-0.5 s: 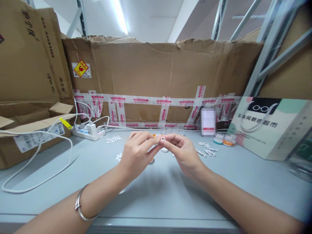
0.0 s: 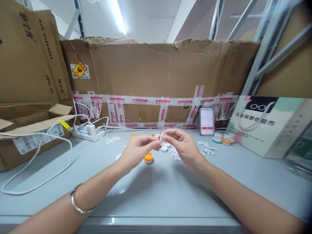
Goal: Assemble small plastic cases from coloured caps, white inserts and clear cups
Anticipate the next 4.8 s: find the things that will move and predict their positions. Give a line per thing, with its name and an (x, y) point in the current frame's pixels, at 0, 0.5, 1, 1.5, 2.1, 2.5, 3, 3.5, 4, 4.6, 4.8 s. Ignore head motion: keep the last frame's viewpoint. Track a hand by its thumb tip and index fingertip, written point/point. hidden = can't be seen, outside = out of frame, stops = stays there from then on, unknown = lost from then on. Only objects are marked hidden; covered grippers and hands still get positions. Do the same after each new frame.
white lens holder insert: (162, 139) (162, 141) (156, 135) (156, 135) (156, 134) (156, 135) (160, 140) (159, 143) (158, 143) (157, 144) (160, 141)
small white basket clip: hidden hidden (180, 157) (178, 155) (167, 143) (163, 141) (164, 143) (161, 144) (160, 144) (159, 144) (162, 141)
left hand: (160, 141)/(161, 144) (163, 148)/(164, 149) (158, 142)/(158, 143) (158, 141)/(158, 143) (158, 140)/(158, 143) (158, 140)/(158, 143) (160, 145)/(161, 147) (153, 145)/(154, 148) (148, 145)/(150, 149) (146, 146)/(150, 150) (152, 146)/(154, 148)
right hand: (164, 136)/(164, 134) (164, 138)/(162, 137) (180, 157)/(180, 154) (178, 159)/(177, 155) (167, 141)/(169, 141) (168, 145)/(165, 141) (166, 146)/(163, 142) (163, 146)/(159, 141) (162, 146)/(158, 141) (159, 147)/(157, 143) (162, 144)/(160, 141)

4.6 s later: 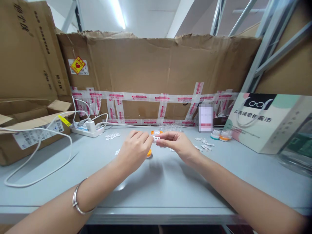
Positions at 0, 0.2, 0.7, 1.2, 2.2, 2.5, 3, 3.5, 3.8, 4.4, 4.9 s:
white lens holder insert: (156, 138) (158, 136) (162, 136) (165, 139) (157, 137) (152, 145) (150, 147) (151, 148) (151, 147) (151, 146) (153, 131)
small white basket clip: (157, 138) (160, 136) (162, 137) (165, 138) (158, 136) (152, 145) (150, 147) (151, 147) (151, 147) (151, 145) (153, 130)
orange cap with white base: (149, 153) (149, 153) (148, 153) (147, 153) (147, 154) (147, 154) (150, 153) (151, 153) (151, 153) (150, 151) (153, 137)
clear plastic cup: hidden hidden hidden hidden hidden hidden hidden hidden hidden (167, 129) (158, 122)
left hand: (145, 141)/(148, 145) (151, 140)/(152, 142) (150, 152)/(147, 147) (153, 153)/(150, 144) (155, 141)/(153, 142) (150, 159)/(146, 151) (153, 157)/(150, 153) (153, 157)/(150, 154) (153, 156)/(149, 154) (154, 156)/(150, 152) (157, 142)/(160, 135)
right hand: (157, 141)/(156, 138) (160, 139)/(158, 136) (163, 135)/(161, 134) (166, 136)/(162, 137) (158, 138)/(155, 134) (151, 146)/(148, 141) (150, 149)/(149, 146) (149, 150)/(149, 148) (165, 130)/(163, 128) (164, 132)/(166, 128) (162, 118)/(161, 117)

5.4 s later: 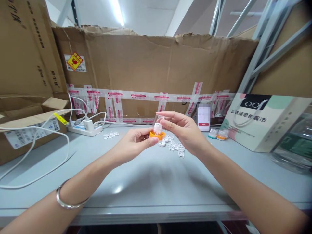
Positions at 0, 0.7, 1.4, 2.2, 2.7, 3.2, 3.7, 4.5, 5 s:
white lens holder insert: (157, 129) (156, 126) (161, 128) (157, 130) (161, 135) (156, 130) (160, 134) (149, 121) (149, 123)
small white basket clip: (157, 128) (156, 126) (161, 127) (161, 132) (161, 135) (156, 129) (160, 134) (149, 121) (149, 123)
orange cap with white base: (157, 136) (154, 133) (159, 136) (155, 136) (160, 144) (154, 136) (159, 143) (151, 129) (151, 131)
clear plastic cup: (159, 122) (156, 124) (162, 126) (158, 128) (162, 134) (156, 128) (160, 133) (148, 119) (147, 122)
left hand: (159, 139)/(165, 132) (157, 137)/(161, 123) (158, 137)/(158, 127) (159, 137)/(154, 129) (160, 146)/(155, 132) (159, 137)/(148, 128) (161, 145)/(149, 134) (153, 131)/(154, 126) (154, 133)/(157, 130)
right hand: (162, 122)/(157, 114) (160, 136)/(154, 117) (160, 137)/(158, 119) (158, 128)/(156, 123) (168, 133)/(161, 128) (159, 129)/(156, 124) (166, 133)/(164, 129) (155, 128)/(148, 131) (155, 132)/(152, 130)

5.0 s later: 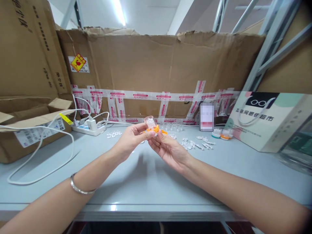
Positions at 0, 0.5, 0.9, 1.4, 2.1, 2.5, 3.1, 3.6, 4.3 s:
white lens holder insert: (151, 123) (150, 124) (151, 124) (149, 125) (149, 128) (149, 129) (149, 132) stops
small white basket clip: (151, 122) (150, 123) (151, 123) (149, 124) (149, 128) (149, 128) (149, 132) stops
orange cap with white base: (153, 130) (153, 131) (153, 132) (152, 132) (152, 135) (152, 137) (151, 138) stops
clear plastic cup: (149, 122) (149, 122) (150, 123) (148, 124) (148, 127) (148, 128) (147, 130) (148, 130) (134, 126)
left hand: (156, 132)/(159, 129) (155, 133)/(159, 130) (155, 135)/(161, 131) (151, 132)/(156, 130) (153, 136)/(156, 135) (152, 136)/(158, 135) (151, 138)/(156, 129) (155, 134)/(150, 132) (146, 128)/(145, 126)
right hand: (157, 131)/(154, 129) (158, 130)/(152, 130) (158, 131)/(151, 132) (156, 132)/(151, 130) (154, 136)/(150, 135) (153, 134)/(148, 135) (154, 134)/(150, 134) (152, 136)/(150, 135) (153, 137)/(148, 136)

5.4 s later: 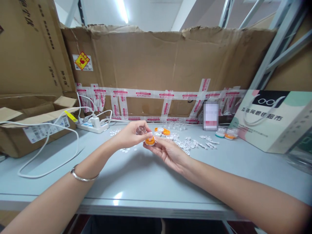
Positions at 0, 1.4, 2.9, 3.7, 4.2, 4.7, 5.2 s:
white lens holder insert: (150, 136) (151, 132) (156, 123) (235, 132) (234, 133) stops
orange cap with white base: (150, 140) (151, 138) (155, 131) (234, 137) (233, 138) stops
clear plastic cup: (141, 131) (150, 131) (156, 122) (236, 132) (234, 132) stops
small white gear: hidden hidden hidden hidden (114, 132) (152, 140) (158, 152)
left hand: (154, 137)/(150, 135) (153, 127)/(154, 127) (152, 124)/(157, 118) (119, 125)/(120, 124) (114, 134)/(112, 134) (151, 141)/(150, 142) (134, 135)/(133, 135)
right hand: (153, 136)/(149, 137) (152, 137)/(146, 134) (157, 133)/(151, 131) (229, 140)/(238, 139) unknown

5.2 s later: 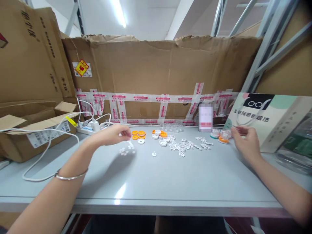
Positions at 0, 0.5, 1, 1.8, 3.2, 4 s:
orange round cap: (141, 133) (141, 133) (141, 133) (145, 125) (155, 150) (155, 153)
left hand: (131, 138)/(131, 139) (106, 149)/(106, 148) (108, 151)/(108, 151) stops
right hand: (231, 129)/(237, 128) (196, 129)/(196, 128) (141, 134)/(141, 130) (144, 129)/(144, 124) (155, 156)/(152, 150) (155, 160)/(152, 149)

